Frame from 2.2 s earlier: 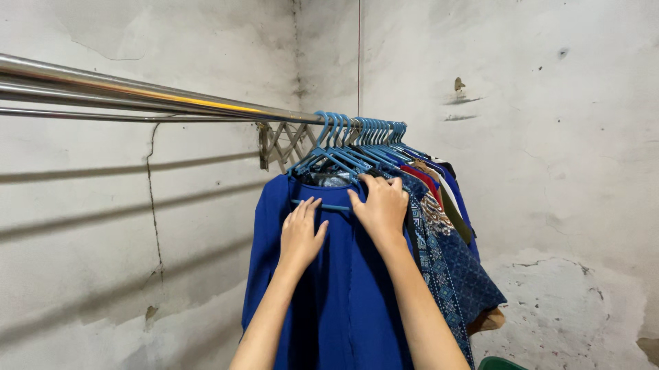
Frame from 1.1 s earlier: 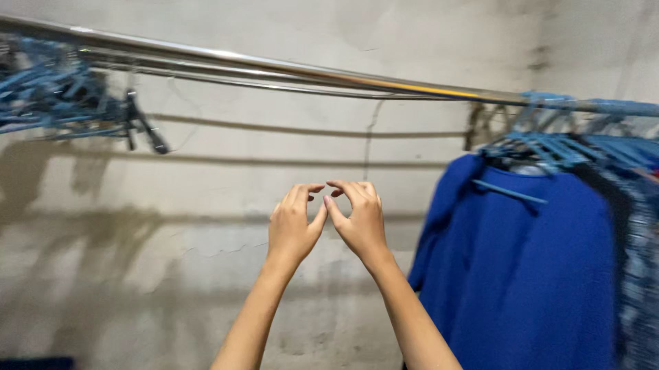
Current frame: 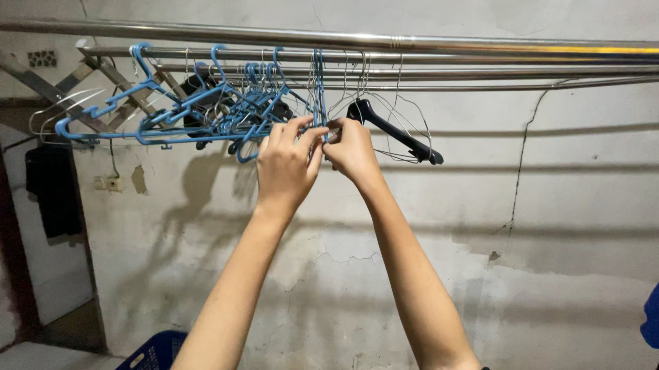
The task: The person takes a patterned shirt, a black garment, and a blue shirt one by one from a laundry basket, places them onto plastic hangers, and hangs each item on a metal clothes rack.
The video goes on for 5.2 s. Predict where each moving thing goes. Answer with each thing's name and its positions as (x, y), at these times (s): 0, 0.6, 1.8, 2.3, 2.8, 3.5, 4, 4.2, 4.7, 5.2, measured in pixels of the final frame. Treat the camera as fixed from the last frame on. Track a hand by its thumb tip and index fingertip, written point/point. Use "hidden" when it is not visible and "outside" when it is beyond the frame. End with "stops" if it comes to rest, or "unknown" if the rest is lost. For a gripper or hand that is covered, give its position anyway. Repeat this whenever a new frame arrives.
blue plastic hanger: (322, 111) (348, 105) (384, 219) (479, 277) outside hidden hidden hidden hidden hidden
left hand: (320, 145)/(323, 130) (321, 160)/(322, 138) (357, 202)/(355, 203) (451, 250)/(445, 254) outside unknown
right hand: (325, 143)/(325, 129) (362, 117)/(364, 123) (500, 238)/(495, 233) (590, 309)/(595, 320) outside unknown

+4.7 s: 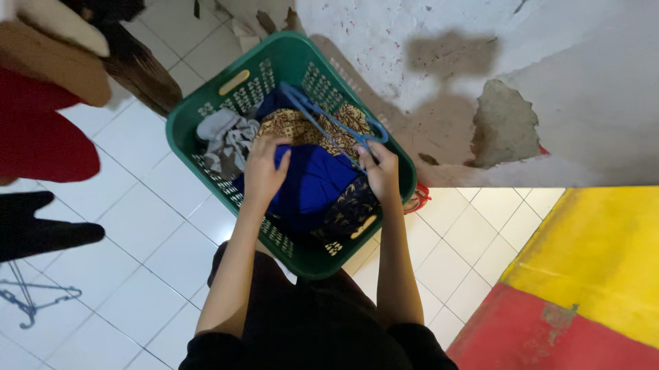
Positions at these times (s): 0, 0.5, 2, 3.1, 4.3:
blue plastic hanger: (348, 137) (350, 147) outside (359, 118) (398, 40)
blue short-sleeved shirt: (309, 183) (305, 168) (319, 162) (315, 205) (330, 173)
left hand: (288, 156)/(285, 145) (312, 195)/(307, 179) (196, 141)/(195, 109) (313, 141)/(316, 119) (244, 154)/(245, 135)
right hand: (359, 150)/(355, 149) (362, 155)/(360, 154) (409, 20)/(417, 6) (328, 143)/(328, 105) (387, 78)/(390, 68)

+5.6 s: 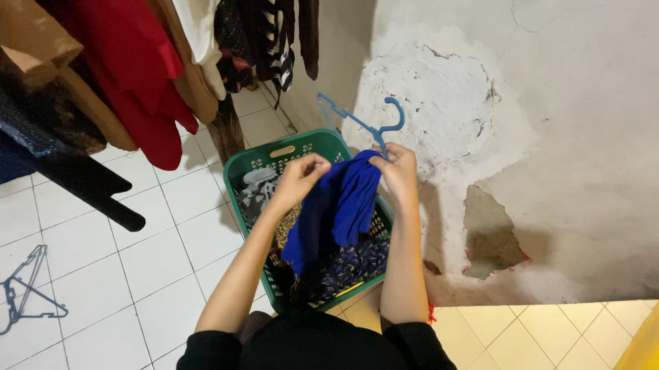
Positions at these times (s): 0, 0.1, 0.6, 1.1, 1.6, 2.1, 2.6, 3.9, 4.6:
blue plastic hanger: (369, 139) (371, 140) (382, 146) (391, 182) (328, 169) (342, 138) (331, 141) (302, 108) (256, 128)
blue short-sleeved shirt: (329, 206) (330, 207) (314, 210) (305, 212) (310, 210) (310, 196) (310, 205) (285, 192) (293, 194)
left hand: (332, 167)/(331, 166) (329, 171)/(325, 167) (304, 155)/(302, 153) (287, 135)/(285, 132) (317, 143)/(314, 134) (322, 126)/(318, 113) (310, 130)/(313, 127) (277, 105)/(276, 99) (228, 116)/(227, 106)
right hand: (371, 159)/(369, 151) (374, 161)/(373, 153) (381, 162)/(382, 156) (406, 175)/(403, 184) (339, 162)/(340, 167) (355, 129)/(355, 142) (343, 129)/(343, 137) (298, 160)/(308, 142) (391, 148)/(394, 141)

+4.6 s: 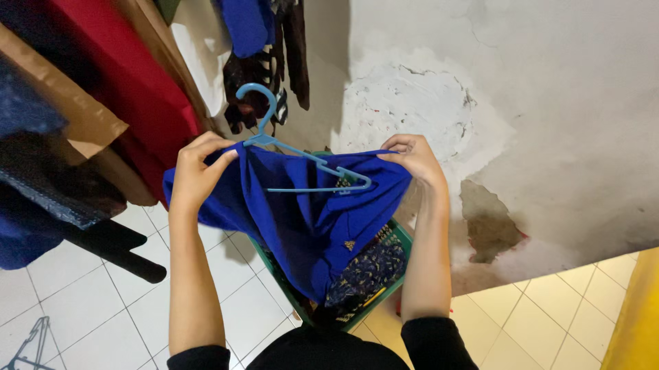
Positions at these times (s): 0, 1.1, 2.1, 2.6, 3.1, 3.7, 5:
blue plastic hanger: (263, 159) (297, 161) (350, 157) (354, 140) (346, 73) (237, 66) outside
blue short-sleeved shirt: (304, 214) (312, 216) (326, 219) (340, 209) (330, 165) (242, 180) outside
left hand: (236, 153)/(233, 144) (270, 153)/(268, 143) (246, 156)/(247, 144) (297, 162)/(283, 149) (271, 107)/(246, 94) (119, 101)/(106, 113) outside
right hand: (384, 156)/(385, 150) (356, 165)/(362, 159) (400, 169)/(404, 165) (407, 160)/(416, 155) (409, 95)/(419, 89) (328, 79)/(340, 74) (26, 203)/(27, 194)

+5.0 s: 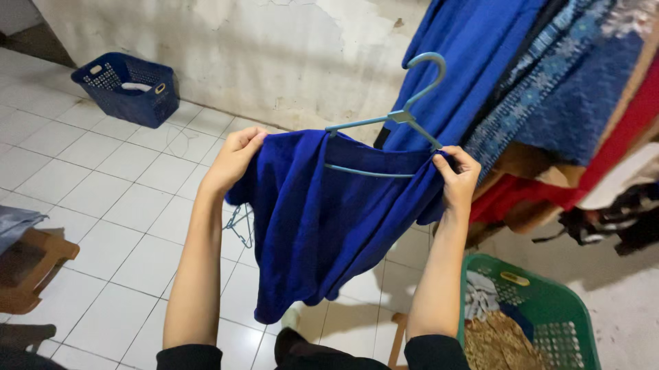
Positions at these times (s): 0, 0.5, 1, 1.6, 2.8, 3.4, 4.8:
blue plastic hanger: (389, 137) (306, 75) (296, 30) outside outside outside outside
blue short-sleeved shirt: (324, 214) (288, 154) (281, 107) (312, 40) (461, 15) (468, 30) (444, 23)
left hand: (268, 135)/(275, 142) (258, 84)/(252, 81) (272, 47)/(261, 27) outside outside outside outside
right hand: (433, 155)/(439, 151) (368, 105)/(374, 101) (368, 76)/(376, 75) outside outside outside outside

